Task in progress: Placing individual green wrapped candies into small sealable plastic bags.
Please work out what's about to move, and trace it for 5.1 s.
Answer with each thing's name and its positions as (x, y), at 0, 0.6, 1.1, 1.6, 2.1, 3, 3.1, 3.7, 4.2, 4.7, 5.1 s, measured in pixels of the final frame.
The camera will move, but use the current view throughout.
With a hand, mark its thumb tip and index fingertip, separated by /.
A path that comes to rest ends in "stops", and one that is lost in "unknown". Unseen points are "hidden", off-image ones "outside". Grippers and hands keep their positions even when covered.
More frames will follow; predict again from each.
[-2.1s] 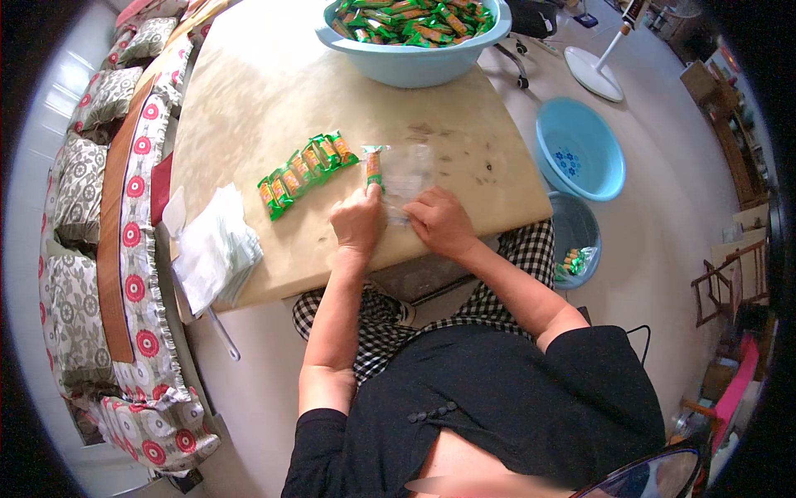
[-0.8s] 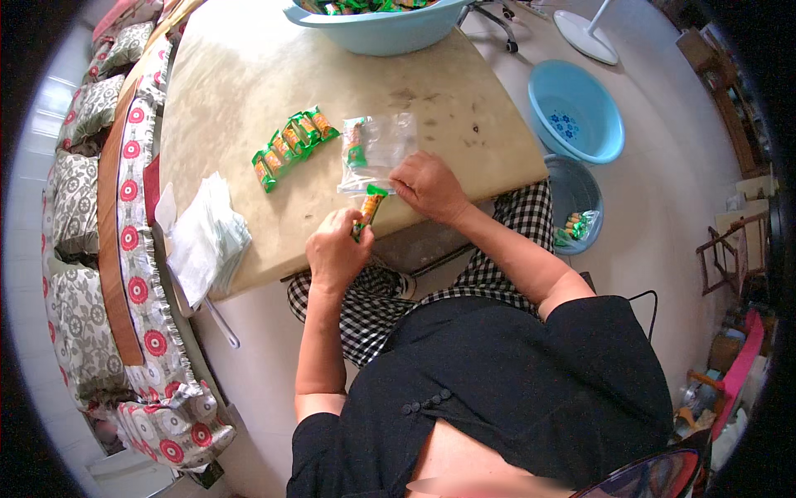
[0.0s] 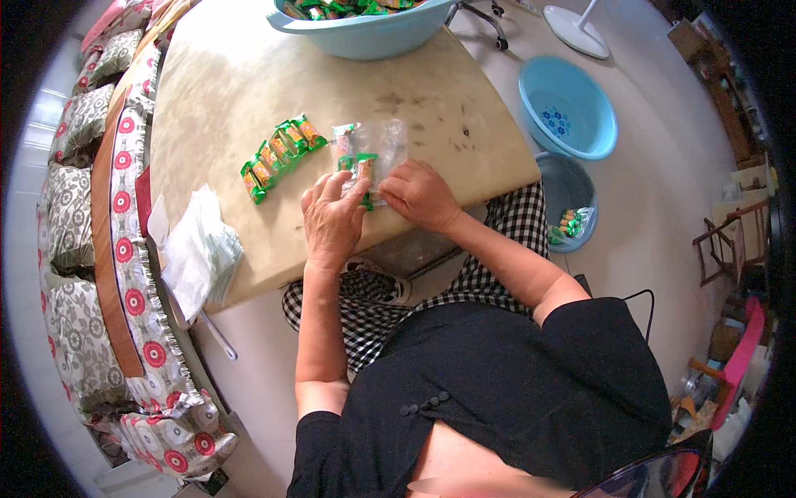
green wrapped candy: (364, 177) (357, 152) (355, 137) (365, 131) stops
green wrapped candy: (308, 132) (308, 132) (308, 132) (301, 127) (301, 153) (382, 164) (377, 157) (375, 143) (381, 135) (386, 127) (386, 127)
left hand: (360, 208)/(366, 180) (366, 184)/(368, 166) (360, 170)/(365, 162) (322, 134)/(312, 130) (307, 178)/(297, 166) (388, 190)/(380, 174) (383, 185)/(374, 169) (376, 170)/(365, 179) (371, 162)/(361, 174) (358, 175)/(352, 181) (307, 145)/(289, 149)

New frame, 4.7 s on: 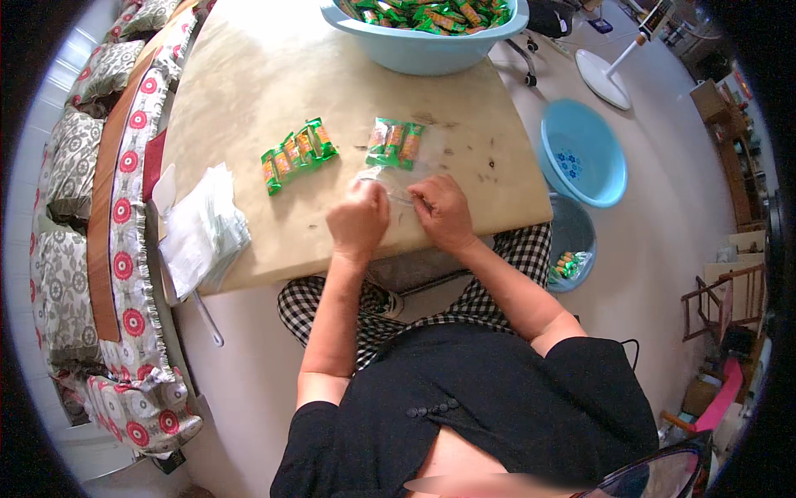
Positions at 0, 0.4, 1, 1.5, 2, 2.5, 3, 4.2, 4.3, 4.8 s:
clear sealable plastic bag: (398, 159) (397, 160) (398, 156) (403, 156) (405, 152) (412, 146) (412, 153) (413, 150) (415, 149) (424, 146)
green wrapped candy: (321, 138) (320, 130) (378, 212) (416, 180) (425, 153) (434, 147) (440, 142) (440, 142) (440, 142) hidden
green wrapped candy: (271, 173) (271, 173) (271, 173) (271, 173) (271, 173) (271, 173) (266, 169) (427, 168) (432, 163) (446, 148)
left hand: (379, 185)/(372, 189) (331, 144)/(312, 145) (363, 228)/(354, 220) (403, 199)/(395, 195) (408, 177)/(400, 179) (407, 173)/(405, 172) (291, 176)/(279, 172) (412, 188)/(405, 179) (413, 186)/(405, 179) (419, 178)/(426, 160)
right hand: (415, 198)/(415, 191) (415, 200)/(421, 197) (415, 194)/(420, 193) (413, 199)/(418, 194) (416, 197)/(421, 192) (417, 191)/(422, 188) (421, 194)/(426, 182) stops

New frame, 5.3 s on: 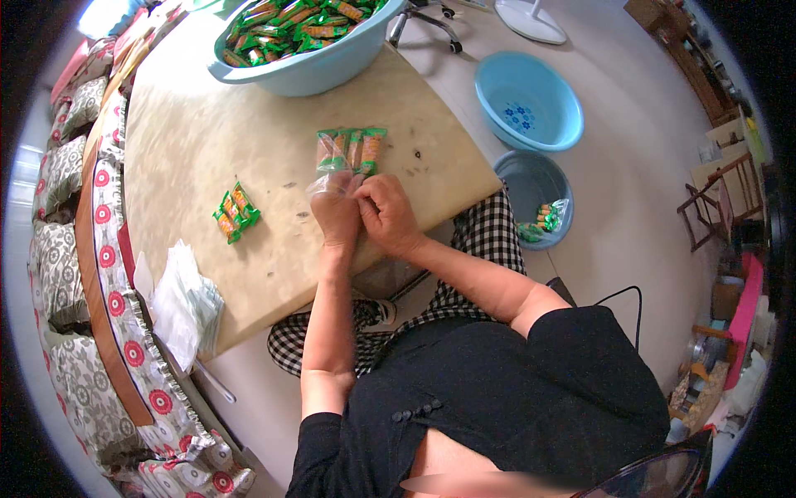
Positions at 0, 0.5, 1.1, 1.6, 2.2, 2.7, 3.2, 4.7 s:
clear sealable plastic bag: (348, 159) (323, 188) (295, 214) (298, 211) (299, 212) (299, 211) (298, 211) (297, 199)
green wrapped candy: (323, 149) (298, 182) (270, 220) (271, 213) stops
green wrapped candy: (338, 148) (312, 180) (281, 214) (283, 208) (283, 206) (283, 207) (284, 207) (282, 200)
green wrapped candy: (354, 149) (327, 178) (292, 203) (296, 199) (298, 198) (298, 199) (298, 197) (298, 192)
green wrapped candy: (371, 151) (338, 181) hidden hidden hidden hidden hidden hidden
green wrapped candy: (244, 203) (244, 203) (244, 203) (244, 203) (243, 196) (245, 249) (308, 261) (304, 216)
left hand: (354, 177)/(351, 175) (322, 212)/(298, 191) (305, 243)/(291, 222) (305, 240)/(304, 221) (264, 205)/(247, 208) (252, 271)/(243, 265) (309, 285)/(306, 282) (308, 222)/(309, 213)
right hand: (361, 201)/(362, 196) (341, 227)/(340, 223) (317, 229)/(304, 210) (325, 218)/(315, 207) (330, 225)/(314, 195) (330, 218)/(321, 202) (330, 220)/(319, 203) (323, 211)/(321, 203)

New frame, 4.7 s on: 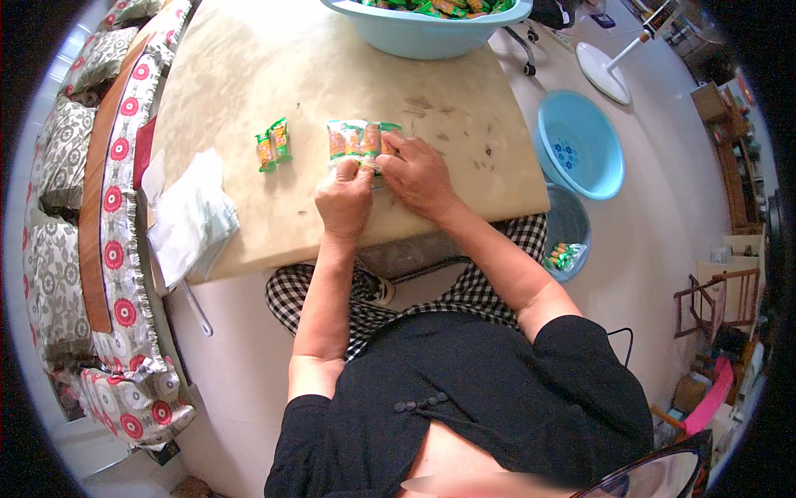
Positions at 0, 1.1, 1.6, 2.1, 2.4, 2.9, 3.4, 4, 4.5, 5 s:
clear sealable plastic bag: (363, 147) (362, 155) (362, 155) (359, 152) (357, 148) (362, 147) (367, 143) (378, 135) (376, 137) (367, 144)
green wrapped candy: (280, 141) (298, 179) (341, 180) (339, 176) (350, 174) (353, 174) (354, 165) hidden hidden hidden
left hand: (361, 174)/(367, 166) (295, 207)/(286, 192) (341, 201)/(333, 187) (340, 195)/(331, 181) (355, 186)/(344, 173) (356, 190)/(346, 177) (357, 183)/(349, 169) (348, 157)/(350, 152) (344, 165)/(348, 139) (274, 161)/(264, 158)
right hand: (384, 167)/(386, 160) (386, 165)/(386, 155) (377, 163)/(382, 158) (371, 161)/(373, 158) (372, 163)/(376, 160) (375, 159)/(376, 153) (367, 169)/(368, 166) (369, 167)/(371, 165) stops

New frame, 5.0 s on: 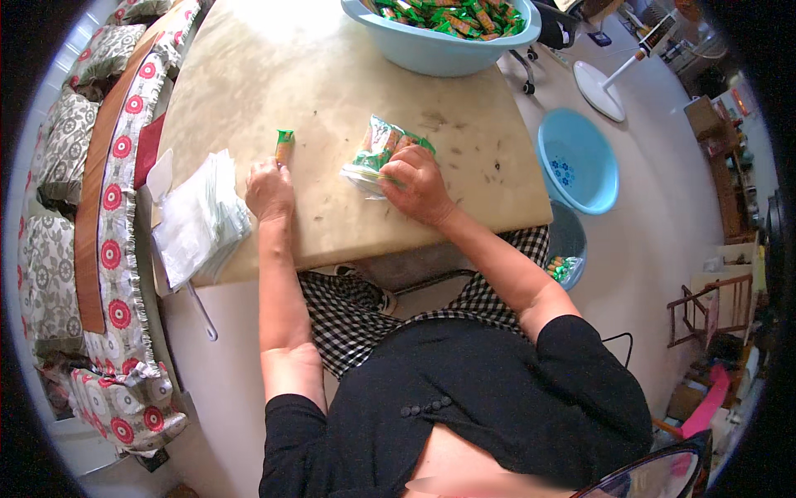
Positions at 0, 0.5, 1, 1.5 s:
green wrapped candy: (284, 149) (285, 161) (355, 182) (366, 171)
left hand: (285, 169)/(274, 165) (288, 183)/(281, 179) (355, 195)/(349, 198) (363, 185)/(358, 183)
right hand: (384, 180)/(388, 172) (381, 161)/(388, 153) stops

